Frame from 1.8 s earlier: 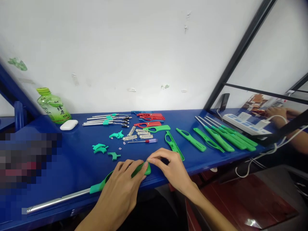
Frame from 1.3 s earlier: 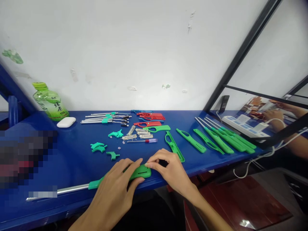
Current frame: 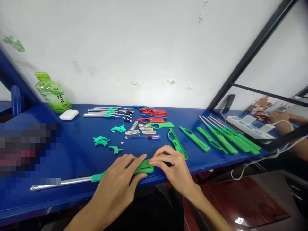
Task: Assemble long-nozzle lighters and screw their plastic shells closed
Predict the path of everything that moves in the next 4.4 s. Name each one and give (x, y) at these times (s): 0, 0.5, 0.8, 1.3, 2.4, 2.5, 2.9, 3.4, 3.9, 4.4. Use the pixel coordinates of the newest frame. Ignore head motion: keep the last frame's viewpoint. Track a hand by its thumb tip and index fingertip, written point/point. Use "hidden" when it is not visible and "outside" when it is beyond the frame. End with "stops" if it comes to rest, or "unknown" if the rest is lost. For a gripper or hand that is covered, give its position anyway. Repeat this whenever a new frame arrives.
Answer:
small screwdriver with red and purple handle: (147, 137) (147, 137) (147, 137) (147, 137) (180, 138) (176, 144) (164, 149) (164, 148) (163, 150) (162, 150)
left hand: (143, 169)/(147, 155) (142, 169)/(147, 156) (142, 168)/(147, 158) (142, 169)/(147, 159) (139, 170)/(152, 163) stops
right hand: (151, 159)/(145, 162) (152, 163)/(144, 163) (154, 171)/(145, 166) (159, 160)/(149, 158) (197, 128)/(191, 127) (188, 132)/(183, 131) (171, 139)/(164, 139) (171, 139)/(164, 139) (170, 140)/(162, 140) (169, 142)/(160, 141)

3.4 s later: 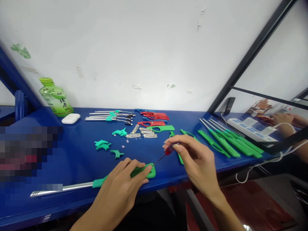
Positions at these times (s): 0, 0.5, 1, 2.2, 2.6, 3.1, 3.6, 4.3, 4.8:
small screwdriver with red and purple handle: (167, 153) (165, 154) (164, 155) (164, 152) (155, 158) (155, 154) (159, 155) stops
right hand: (173, 143)/(166, 143) (172, 144)/(164, 144) (171, 146)/(163, 145) (170, 142)/(162, 137) (159, 154)/(139, 147) (157, 157)/(149, 145) (165, 149)/(149, 140) (159, 147)/(146, 134) (156, 155)/(150, 147)

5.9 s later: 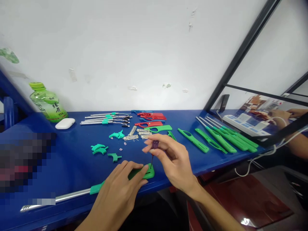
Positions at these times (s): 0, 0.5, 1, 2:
right hand: (153, 148)/(146, 138) (151, 149)/(150, 143) (153, 149)/(151, 138) (166, 154)/(161, 155)

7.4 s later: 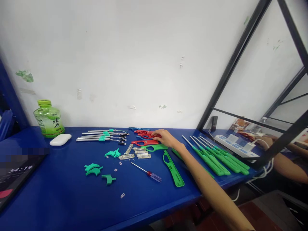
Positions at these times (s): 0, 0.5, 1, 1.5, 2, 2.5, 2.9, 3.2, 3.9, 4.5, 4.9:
red lighter shell half: (149, 136) (148, 135) (147, 133) (147, 130) (147, 130) (147, 132) (145, 133) (132, 194) (129, 210) (129, 206) (128, 207)
metal nozzle with teal collar and wires: hidden hidden hidden hidden hidden (97, 137) (100, 132) (59, 132) (65, 218) (82, 216) (81, 212)

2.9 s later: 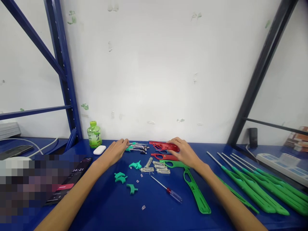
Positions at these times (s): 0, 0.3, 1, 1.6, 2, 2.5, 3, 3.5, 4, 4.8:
red lighter shell half: (164, 146) (153, 206) (150, 223) (150, 218) (149, 219) (150, 218) (149, 216) stops
metal nozzle with teal collar and wires: (126, 144) (103, 144) (105, 211) (114, 215) (113, 212) (114, 211) (114, 211) (114, 210) (115, 211) (118, 211)
left hand: (131, 150)/(130, 144) (111, 145)/(112, 143) (106, 212)/(113, 203) (109, 221)/(125, 208) (99, 219)/(125, 211) (101, 219)/(125, 210) (99, 219)/(124, 210) (100, 220)/(124, 210) (102, 220)/(123, 210) (123, 188)/(134, 185)
right hand: (169, 150)/(167, 144) (160, 216)/(154, 198) outside/(150, 213) (157, 227)/(156, 194) (157, 224)/(153, 201) (154, 218)/(150, 202) (146, 202)/(145, 205) (151, 215)/(148, 220) (155, 218)/(149, 222) (152, 222)/(147, 225)

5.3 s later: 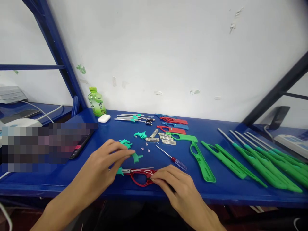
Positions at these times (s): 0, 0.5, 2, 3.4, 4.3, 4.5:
teal plastic trigger: (136, 157) (144, 177) (147, 175) stops
left hand: (127, 155)/(137, 153) (132, 172)/(143, 169) (132, 169)/(147, 167) (134, 170)/(143, 170) (136, 168)/(143, 170) (137, 169)/(143, 171)

